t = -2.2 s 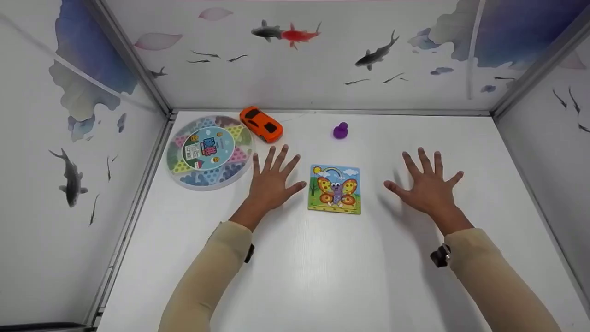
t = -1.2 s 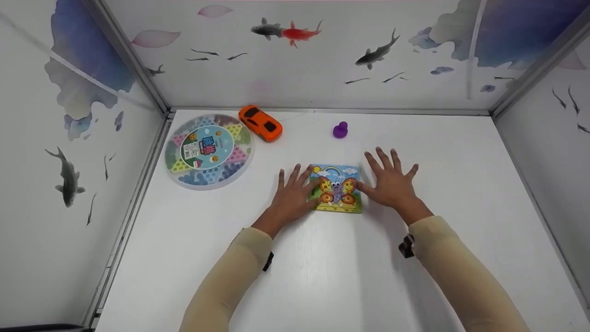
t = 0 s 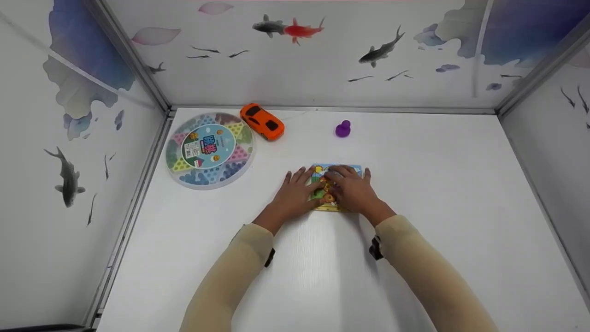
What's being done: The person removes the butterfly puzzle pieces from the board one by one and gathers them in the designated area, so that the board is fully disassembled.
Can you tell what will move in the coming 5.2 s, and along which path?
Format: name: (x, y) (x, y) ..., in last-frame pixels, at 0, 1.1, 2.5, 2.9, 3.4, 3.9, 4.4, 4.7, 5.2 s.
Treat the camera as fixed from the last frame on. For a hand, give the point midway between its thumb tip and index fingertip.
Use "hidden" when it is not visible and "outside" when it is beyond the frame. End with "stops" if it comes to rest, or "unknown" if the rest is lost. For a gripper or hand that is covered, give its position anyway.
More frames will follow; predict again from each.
puzzle piece with yellow sun: (321, 172) (320, 171) (320, 170) (319, 169) (321, 170) (332, 171) (353, 170) (366, 170) (376, 171)
right hand: (331, 182) (324, 175) (323, 175) (323, 176) (324, 176) (336, 177) (357, 177) (368, 177) (378, 178)

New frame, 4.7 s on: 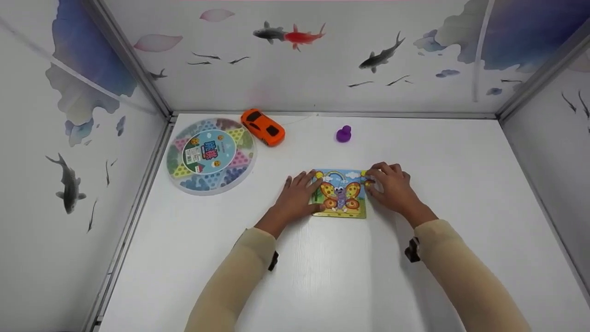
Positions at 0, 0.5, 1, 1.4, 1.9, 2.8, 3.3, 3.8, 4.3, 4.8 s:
right hand: (370, 183) (379, 183) (375, 184) (375, 184) (359, 185) (342, 181) stops

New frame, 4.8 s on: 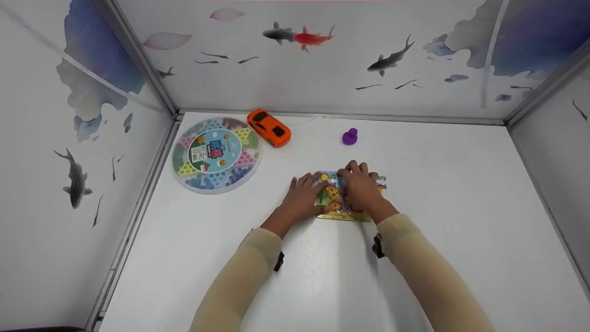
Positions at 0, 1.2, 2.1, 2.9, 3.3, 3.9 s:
puzzle piece with rainbow: (341, 179) (341, 179) (349, 179) (380, 181) (393, 182) (396, 184)
right hand: (343, 184) (343, 185) (354, 183) (383, 181) (396, 183) (398, 184)

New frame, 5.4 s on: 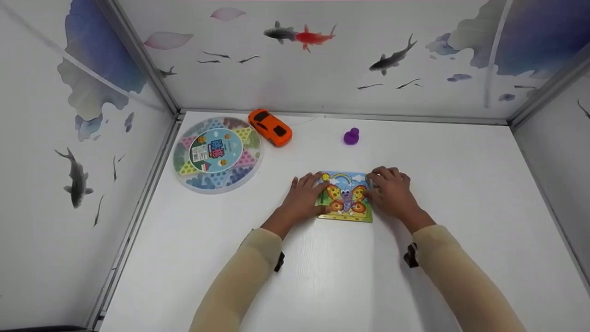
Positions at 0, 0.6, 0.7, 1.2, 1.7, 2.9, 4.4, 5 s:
puzzle piece with cloud and wing tip: (360, 181) hidden hidden hidden (357, 180) (359, 181) (367, 180) (392, 182)
right hand: (368, 186) (360, 183) (358, 183) (356, 183) (356, 183) (356, 189) (364, 189) (390, 186)

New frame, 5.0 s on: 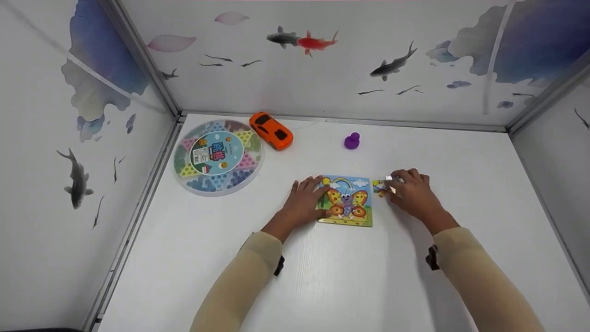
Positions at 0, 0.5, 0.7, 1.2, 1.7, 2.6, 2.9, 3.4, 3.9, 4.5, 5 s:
puzzle piece with cloud and wing tip: (392, 187) (411, 189) (415, 189) stops
right hand: (390, 191) (410, 191) (414, 191) (414, 194) (415, 193) (375, 192) (350, 198) (332, 199) (328, 198) stops

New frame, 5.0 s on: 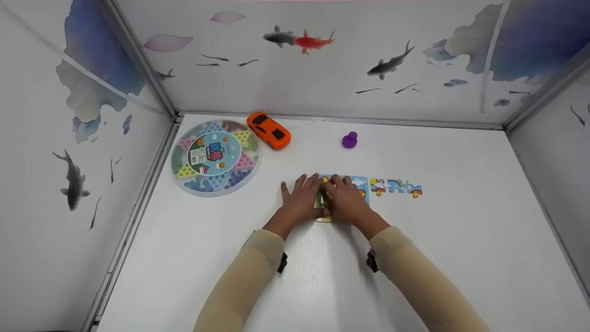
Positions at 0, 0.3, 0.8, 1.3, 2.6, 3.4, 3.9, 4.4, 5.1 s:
puzzle piece with tree and yellow wing: (324, 196) (324, 196) (325, 196) (326, 196) (363, 197) (376, 202) (377, 202) (376, 203) hidden
right hand: (326, 195) (325, 197) (325, 200) (327, 199) (366, 199) (380, 208) (380, 207) (375, 205) (352, 202)

